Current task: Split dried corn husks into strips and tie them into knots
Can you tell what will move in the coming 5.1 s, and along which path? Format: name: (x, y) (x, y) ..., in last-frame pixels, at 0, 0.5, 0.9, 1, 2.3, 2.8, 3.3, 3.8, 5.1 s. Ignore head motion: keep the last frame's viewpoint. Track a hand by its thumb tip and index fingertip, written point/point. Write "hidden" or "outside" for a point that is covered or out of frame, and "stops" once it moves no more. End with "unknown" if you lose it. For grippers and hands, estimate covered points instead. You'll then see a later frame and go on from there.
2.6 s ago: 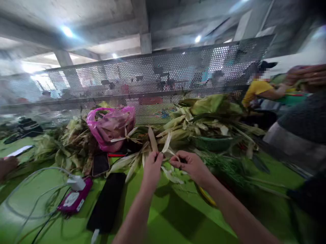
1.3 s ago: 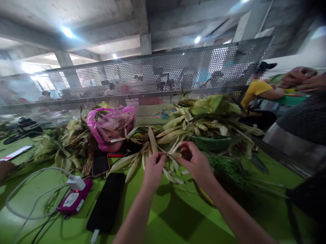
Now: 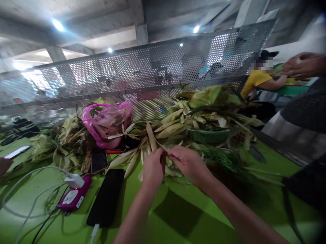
bundle of pale corn husk strips: (167, 155) (168, 152) (163, 149) (163, 150) (171, 152) (173, 159) (175, 156) (173, 156) (165, 169)
left hand: (165, 154)/(169, 156) (166, 149)/(166, 154) (162, 148)/(163, 150) (162, 148)/(163, 150) (171, 151)/(169, 154) (171, 162)/(172, 154) (174, 160)/(178, 159) (172, 156)/(175, 155) (169, 154)/(170, 157)
right hand: (170, 156)/(168, 159) (171, 154)/(172, 156) (164, 152)/(166, 157) (163, 153)/(165, 158) (170, 149)/(170, 150) (172, 151)/(173, 154) (172, 152)/(179, 159) (174, 153)/(183, 160) (169, 149)/(174, 155)

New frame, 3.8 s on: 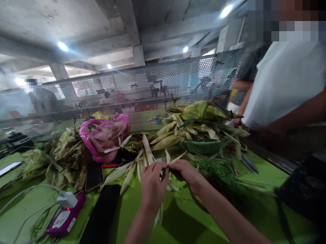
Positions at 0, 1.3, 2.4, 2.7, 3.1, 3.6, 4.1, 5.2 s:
bundle of pale corn husk strips: (168, 169) (160, 183) (152, 178) (156, 178) (161, 179) (164, 190) (160, 179) (168, 181)
left hand: (166, 169)/(169, 168) (164, 167)/(165, 170) (152, 160)/(152, 164) unknown
right hand: (168, 166)/(177, 173) (163, 162)/(168, 168) (184, 149)/(186, 151) (196, 148)/(198, 146) (167, 163)/(165, 160) (167, 165)/(166, 167) (166, 165)/(166, 164) (167, 168)/(164, 168)

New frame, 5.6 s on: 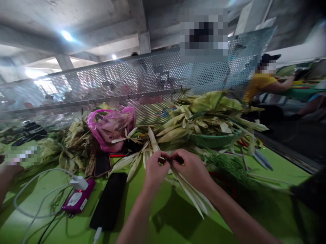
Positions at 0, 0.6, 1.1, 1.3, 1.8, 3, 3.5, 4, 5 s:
bundle of pale corn husk strips: (177, 175) (170, 174) (169, 171) (170, 171) (168, 169) (170, 162) (169, 162) (164, 160) (167, 161)
left hand: (167, 162)/(170, 158) (166, 156)/(167, 154) (171, 158)/(169, 156) (171, 158)/(170, 156) (169, 157)/(169, 156) (166, 153)/(166, 157) (163, 149)/(163, 155) (163, 151)/(162, 154) (168, 155)/(167, 155)
right hand: (174, 161)/(173, 162) (169, 157)/(168, 154) (173, 158)/(175, 156) (175, 158)/(178, 157) (178, 162)/(173, 158) (179, 149)/(181, 149) (180, 151)/(181, 149) (172, 152)/(175, 153) (174, 156)/(169, 150)

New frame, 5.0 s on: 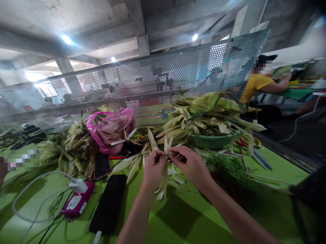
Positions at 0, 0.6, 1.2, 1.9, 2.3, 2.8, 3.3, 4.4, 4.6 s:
bundle of pale corn husk strips: (167, 163) (166, 164) (169, 169) (170, 169) (170, 171) (168, 172) (165, 159) (169, 158) (169, 159)
left hand: (167, 157)/(166, 156) (167, 159)/(165, 157) (164, 159)/(168, 155) (168, 158)/(169, 157) (168, 158)/(168, 157) (167, 159)/(168, 157) (160, 154)/(159, 157) (170, 157)/(169, 159) (160, 151)/(165, 151)
right hand: (174, 157)/(168, 151) (172, 159)/(170, 159) (173, 160)/(170, 160) (173, 158)/(173, 157) (173, 159)/(172, 156) (171, 157)/(172, 157) (180, 153)/(184, 155) (169, 159)/(168, 156) (170, 156)/(171, 156)

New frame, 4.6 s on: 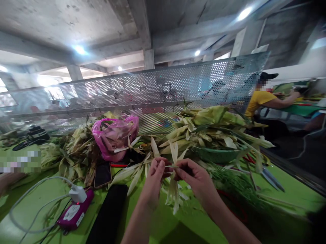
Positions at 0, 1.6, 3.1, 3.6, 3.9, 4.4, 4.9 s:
bundle of pale corn husk strips: (174, 172) (156, 168) (157, 172) (154, 172) (154, 171) (155, 169) (154, 166)
scissors with red and yellow handles: hidden (217, 193) (181, 184) (196, 181) (201, 187) (185, 192) (185, 192)
left hand: (165, 163)/(169, 162) (156, 159)/(157, 166) (158, 161)/(157, 166) (154, 158)/(155, 164) (153, 158)/(155, 163) (156, 158)/(157, 165) (153, 158)/(154, 162)
right hand: (175, 169)/(175, 169) (215, 196)/(208, 179) (179, 189)/(179, 173) (190, 183)/(192, 172) (205, 191)/(200, 181) (167, 156)/(167, 152) (168, 144)/(170, 148)

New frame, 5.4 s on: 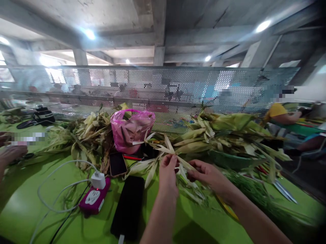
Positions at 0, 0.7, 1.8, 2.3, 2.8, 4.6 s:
bundle of pale corn husk strips: (179, 160) (191, 161) (175, 149) (173, 150) (172, 148) (174, 144)
left hand: (178, 155)/(175, 158) (189, 163)/(192, 170) (171, 152)/(174, 160) (171, 152)/(174, 158) (171, 153)/(173, 158) (174, 155)/(176, 160)
right hand: (186, 169)/(183, 169) (204, 152)/(199, 140) (191, 158)/(192, 160) (194, 159)/(195, 153) unknown

